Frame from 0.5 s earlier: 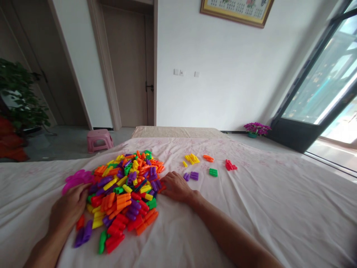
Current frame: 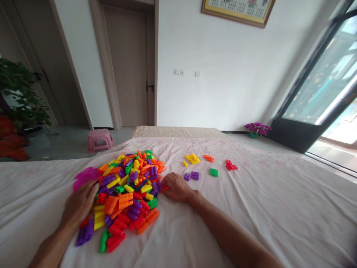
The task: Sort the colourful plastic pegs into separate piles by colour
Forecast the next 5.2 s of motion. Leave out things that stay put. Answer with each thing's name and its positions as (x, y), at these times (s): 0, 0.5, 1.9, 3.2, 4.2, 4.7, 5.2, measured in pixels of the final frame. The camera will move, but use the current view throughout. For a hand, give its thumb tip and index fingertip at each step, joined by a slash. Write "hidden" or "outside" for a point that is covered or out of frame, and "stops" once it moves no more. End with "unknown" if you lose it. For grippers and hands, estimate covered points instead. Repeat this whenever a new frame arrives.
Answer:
orange plastic peg: (165, 188) (181, 167) (207, 162) stops
purple peg block: hidden hidden hidden (172, 188) (191, 173) (191, 175) (194, 173)
heap of mixed-colour pegs: (124, 194) (125, 194) (129, 192) hidden (133, 193) stops
left hand: (94, 190)/(99, 182) (97, 186)/(99, 181) (113, 169)/(118, 165) unknown
right hand: (163, 193)/(162, 186) (182, 171)/(180, 166) (194, 165)/(189, 163) (187, 174)/(186, 172) (188, 176)/(189, 167) (192, 179)/(189, 171) (168, 180)/(167, 175)

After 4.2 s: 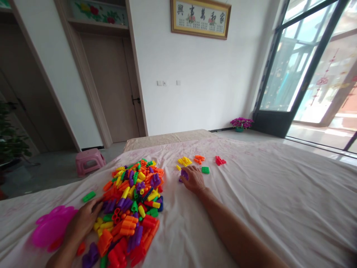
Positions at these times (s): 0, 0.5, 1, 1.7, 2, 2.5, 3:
orange plastic peg: hidden hidden (163, 181) (196, 157) stops
purple double peg block: hidden hidden hidden (160, 183) (160, 183) (161, 183) (180, 169)
right hand: (181, 178)/(180, 170) (185, 180)/(181, 173) (162, 185)/(161, 180) (197, 159)/(197, 158) (197, 161)/(196, 157) (164, 191)/(164, 183) (181, 173)/(181, 168)

